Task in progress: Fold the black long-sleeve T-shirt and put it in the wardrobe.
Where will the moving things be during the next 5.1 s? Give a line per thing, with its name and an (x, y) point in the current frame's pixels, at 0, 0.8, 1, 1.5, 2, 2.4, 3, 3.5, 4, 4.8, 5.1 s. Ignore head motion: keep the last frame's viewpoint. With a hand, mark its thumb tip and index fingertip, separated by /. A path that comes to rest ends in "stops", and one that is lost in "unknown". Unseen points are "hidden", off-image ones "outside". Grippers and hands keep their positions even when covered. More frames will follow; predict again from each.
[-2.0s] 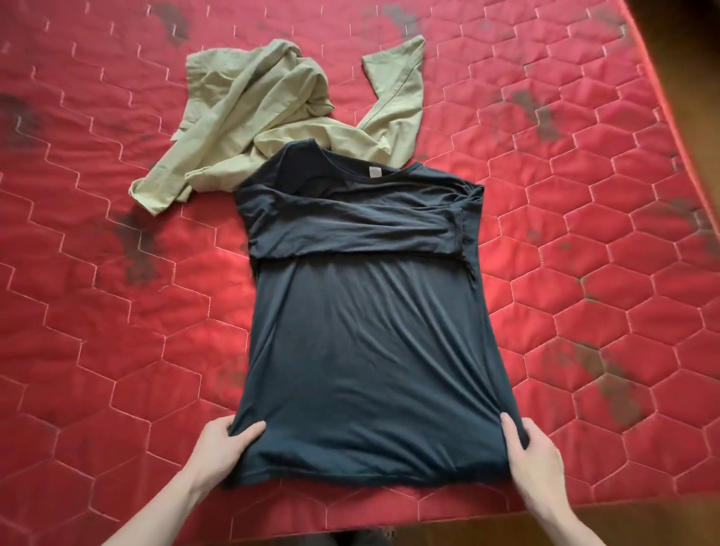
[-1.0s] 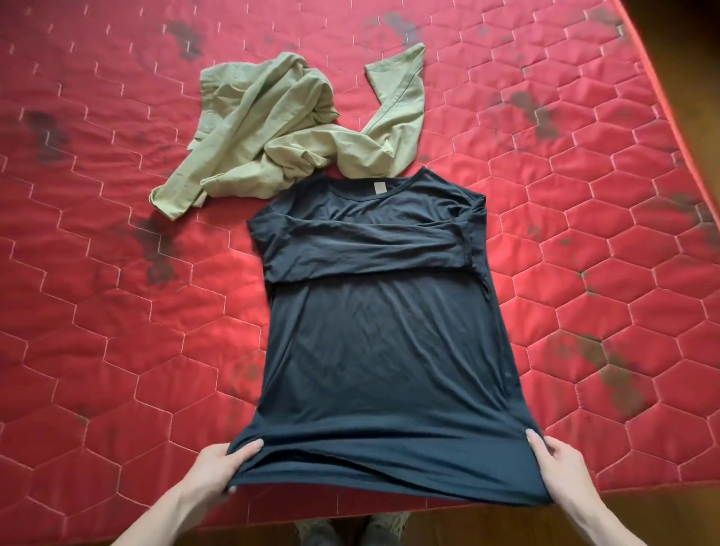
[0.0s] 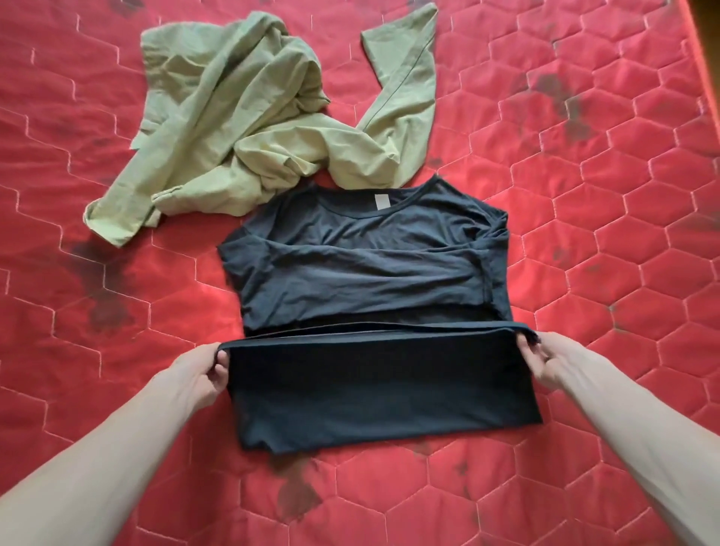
black long-sleeve T-shirt: (377, 321) (376, 317) (375, 317) (377, 317) (387, 332) (381, 314) (381, 275) (374, 272) stops
left hand: (229, 352)/(228, 346) (297, 435)/(290, 406) (267, 479)/(286, 415) (248, 443)/(263, 408) (180, 533)/(246, 452) (211, 397)/(251, 377) (215, 247)/(227, 253) (225, 223)/(224, 224) (286, 282)/(277, 247) (365, 286)/(351, 250) (414, 311)/(417, 276)
right hand: (523, 340)/(517, 337) (513, 350)/(517, 327) (493, 415)/(493, 379) (524, 405)/(493, 381) (602, 453)/(537, 409) (576, 393)/(551, 380) (520, 223)/(513, 230) (498, 217)/(509, 205) (455, 267)/(466, 235) (493, 267)/(519, 245) (492, 276)/(516, 271)

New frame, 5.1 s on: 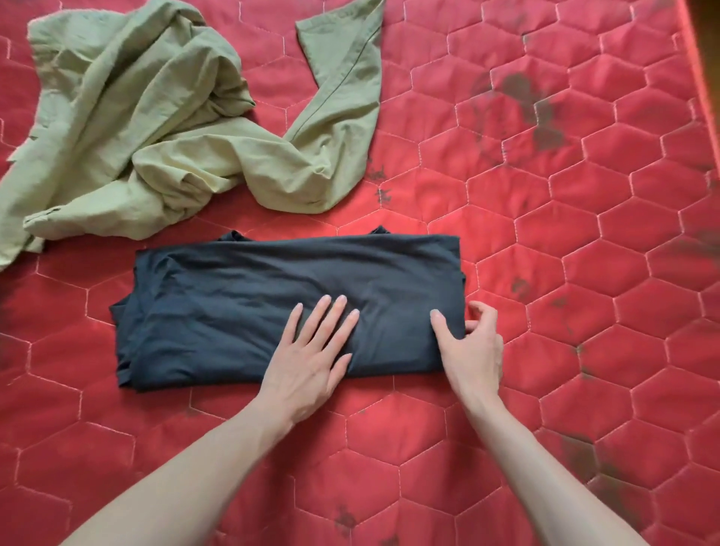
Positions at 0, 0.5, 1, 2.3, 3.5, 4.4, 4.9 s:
black long-sleeve T-shirt: (295, 306) (281, 311) (194, 317) (206, 315) (141, 355) hidden hidden
left hand: (345, 352)/(350, 310) (408, 317)/(394, 279) (248, 312)/(256, 305) (166, 326)/(144, 287) (48, 307)/(67, 308) unknown
right hand: (436, 313)/(467, 306) (416, 314)/(410, 292) (263, 331)/(262, 299) (228, 323)/(250, 278) (212, 315)/(209, 311) unknown

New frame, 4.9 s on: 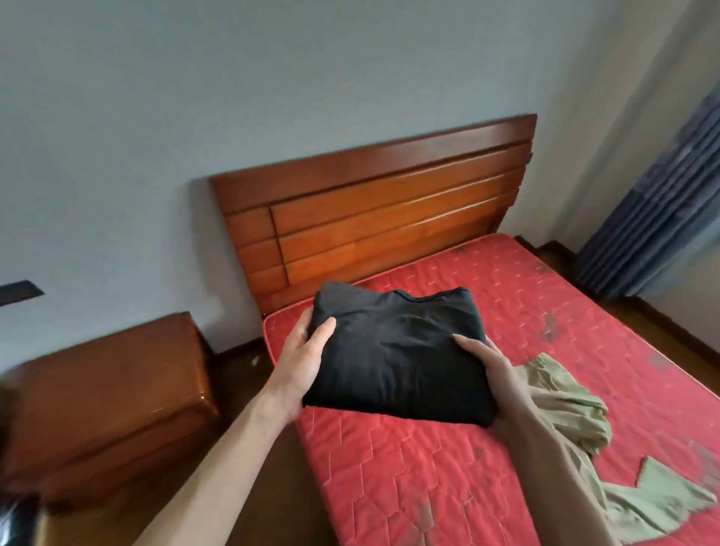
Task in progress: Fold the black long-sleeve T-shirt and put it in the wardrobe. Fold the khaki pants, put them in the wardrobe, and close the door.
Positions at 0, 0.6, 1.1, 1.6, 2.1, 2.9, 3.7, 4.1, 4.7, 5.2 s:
black long-sleeve T-shirt: (399, 355) (97, 320) outside outside outside outside outside outside outside hidden
left hand: (337, 319)/(337, 302) outside outside outside outside outside outside outside unknown
right hand: (452, 339)/(443, 328) (149, 278)/(144, 268) outside outside outside outside outside outside outside unknown

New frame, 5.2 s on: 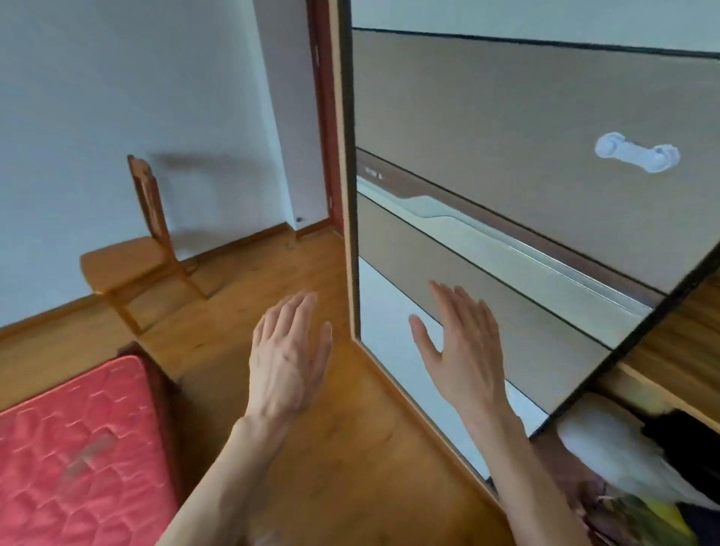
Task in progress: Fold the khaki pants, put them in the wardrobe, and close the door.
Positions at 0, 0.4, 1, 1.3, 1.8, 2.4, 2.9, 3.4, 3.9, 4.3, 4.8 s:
left hand: (326, 325)/(314, 299) (88, 356)/(66, 336) outside outside outside outside outside outside outside outside outside
right hand: (417, 315)/(434, 287) (169, 318)/(186, 280) outside outside outside outside outside outside outside unknown

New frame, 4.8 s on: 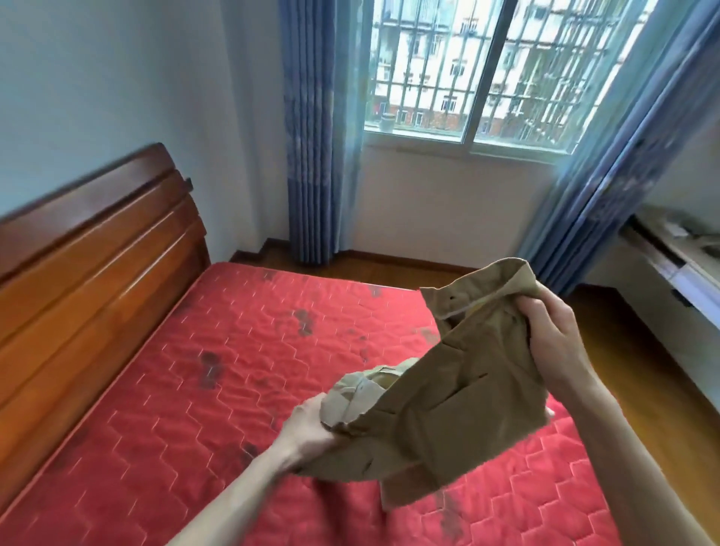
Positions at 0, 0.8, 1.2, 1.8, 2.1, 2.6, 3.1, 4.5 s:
khaki pants: (450, 400) (449, 371) (452, 370) (435, 388) (422, 388) (412, 398) (413, 396) (413, 318)
left hand: (355, 433)/(342, 410) (336, 266)/(347, 261) (364, 255)/(359, 251) (378, 289)/(365, 289) (374, 286)/(394, 293) (492, 348)/(467, 298) (389, 304)/(407, 280) (281, 181)/(294, 169)
right hand: (519, 292)/(498, 295) (580, 295)/(584, 285) (610, 271)/(599, 269) (547, 314)/(560, 321) (522, 325)/(518, 325) (476, 291)/(467, 296) (528, 349)/(511, 343) (613, 187)/(593, 185)

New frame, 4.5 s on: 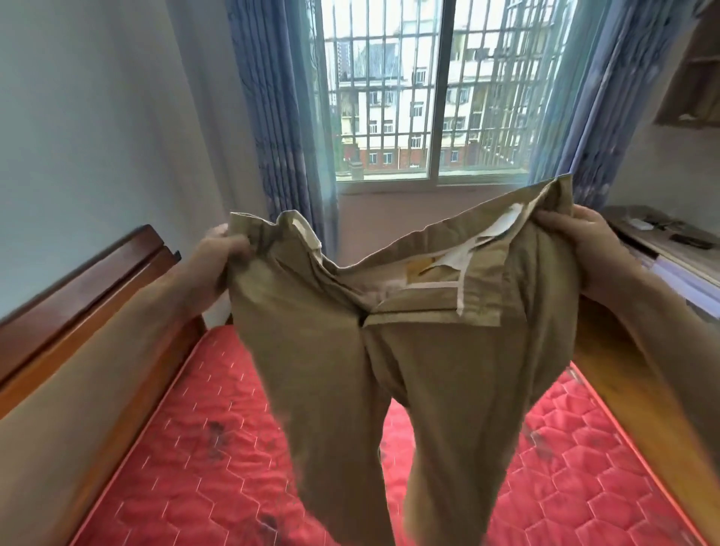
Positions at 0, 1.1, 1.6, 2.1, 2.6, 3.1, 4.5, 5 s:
khaki pants: (399, 355) (409, 387) (405, 393) (383, 430) (392, 414) (390, 372) (388, 454) (397, 536)
left hand: (258, 258)/(268, 245) (317, 297)/(311, 292) (381, 311)/(370, 314) (393, 321)/(380, 316) (354, 281)/(367, 281) (357, 248)/(362, 242) outside outside
right hand: (531, 220)/(520, 218) (515, 258)/(516, 274) (460, 299)/(443, 316) (423, 325)/(391, 312) (436, 323)/(432, 297) (427, 263)/(421, 256) outside/(410, 543) outside

